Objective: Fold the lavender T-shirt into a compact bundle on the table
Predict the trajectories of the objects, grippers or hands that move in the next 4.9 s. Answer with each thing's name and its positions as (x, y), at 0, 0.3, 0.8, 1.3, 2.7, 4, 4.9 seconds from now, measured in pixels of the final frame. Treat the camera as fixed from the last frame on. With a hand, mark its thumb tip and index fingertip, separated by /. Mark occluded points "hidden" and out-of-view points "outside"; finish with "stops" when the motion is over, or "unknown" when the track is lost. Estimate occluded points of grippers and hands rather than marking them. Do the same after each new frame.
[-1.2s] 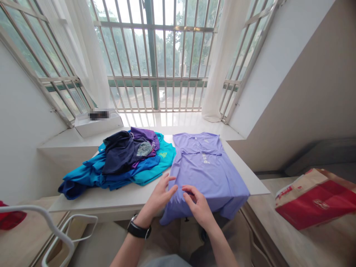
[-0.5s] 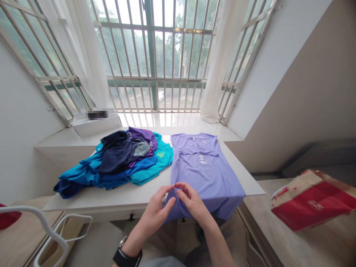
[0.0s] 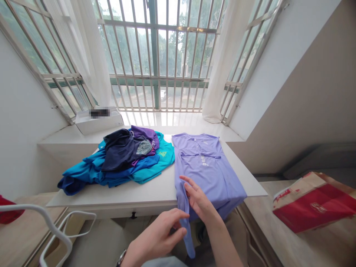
lavender T-shirt: (205, 174) (205, 173) (205, 177) (201, 170) (200, 175) (206, 195) (208, 210)
left hand: (184, 231)/(191, 220) (175, 180)/(179, 178) (191, 150)/(190, 145) (193, 146)/(191, 141) (177, 216)/(174, 214) (174, 241)/(171, 243) (156, 262)/(169, 265)
right hand: (185, 183)/(180, 177) (188, 190)/(182, 187) (181, 207)/(182, 189) (175, 216)/(174, 210) (233, 210)/(232, 208) (255, 252)/(250, 244) unknown

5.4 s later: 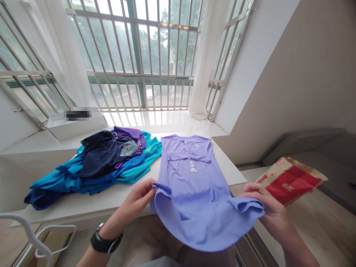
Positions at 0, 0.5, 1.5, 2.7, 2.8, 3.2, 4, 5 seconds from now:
lavender T-shirt: (194, 187) (190, 171) stops
left hand: (160, 188)/(164, 191) (164, 165)/(163, 159) (160, 169)/(159, 168) (163, 161)/(161, 164) (163, 160)/(160, 163) (163, 161)/(161, 164) (162, 162)/(156, 168) (161, 163)/(154, 167)
right hand: (245, 205)/(242, 198) (215, 166)/(216, 164) (215, 165)/(218, 160) (216, 161)/(218, 164) (214, 161)/(217, 164) (214, 160)/(217, 164) (211, 164)/(214, 165) (215, 159)/(218, 162)

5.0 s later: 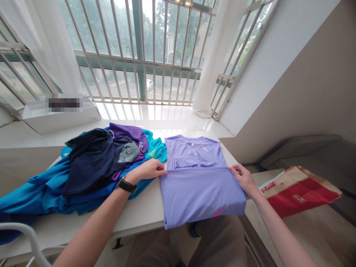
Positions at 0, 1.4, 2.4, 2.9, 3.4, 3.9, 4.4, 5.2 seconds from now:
right hand: (229, 168)/(231, 171) (180, 180)/(178, 171) (181, 165)/(188, 167) (177, 168)/(176, 167) (174, 167)/(173, 165) (179, 166)/(178, 164) (220, 168)/(220, 166) (226, 179)/(230, 178)

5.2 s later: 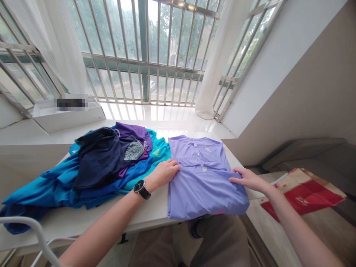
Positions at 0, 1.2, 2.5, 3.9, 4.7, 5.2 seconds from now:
lavender T-shirt: (204, 177) (203, 176) (203, 180) stops
left hand: (177, 169)/(179, 172) (177, 171)/(180, 172) (209, 162)/(213, 160) (238, 176)/(239, 178) (234, 174)/(231, 177) (232, 173)/(230, 176)
right hand: (229, 178)/(233, 178) (228, 177)/(231, 177) (231, 177)/(231, 176) (244, 180)/(238, 177) (240, 179)/(237, 176) (240, 179)/(241, 181)

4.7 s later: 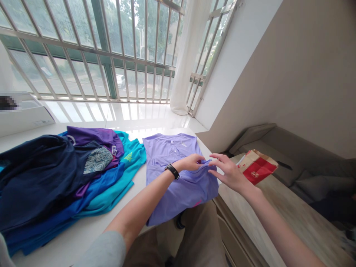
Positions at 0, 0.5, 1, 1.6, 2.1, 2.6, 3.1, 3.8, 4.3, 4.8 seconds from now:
left hand: (206, 166)/(204, 168) (205, 165)/(204, 167) (206, 171)/(207, 172) (205, 173)/(205, 174) (202, 169)/(200, 169) (205, 169)/(203, 169) (198, 167)/(196, 161) (197, 165)/(202, 158) (196, 167)/(200, 162) (193, 164)/(197, 160)
right hand: (211, 169)/(209, 167) (211, 170)/(212, 171) (206, 170)/(204, 170) (204, 172)/(204, 173) (216, 171)/(212, 173) (217, 167)/(214, 169) (207, 161)/(205, 160) (204, 160)/(205, 160) (203, 168)/(202, 161) (205, 165)/(211, 165)

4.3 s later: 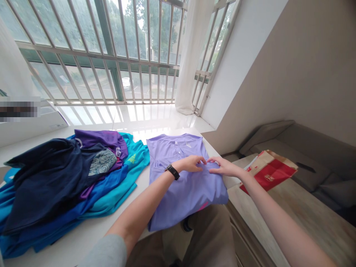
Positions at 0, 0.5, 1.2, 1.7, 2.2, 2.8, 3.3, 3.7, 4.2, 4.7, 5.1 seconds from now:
left hand: (201, 170)/(206, 165) (198, 167)/(202, 162) (193, 164)/(196, 161) (188, 160)/(188, 156) (162, 169)/(161, 167) (163, 171)/(162, 171) (158, 167)/(156, 170) (156, 164)/(155, 166) (170, 180)/(171, 167) stops
right hand: (209, 171)/(208, 164) (211, 168)/(218, 168) (208, 165)/(207, 158) (203, 169)/(206, 158) stops

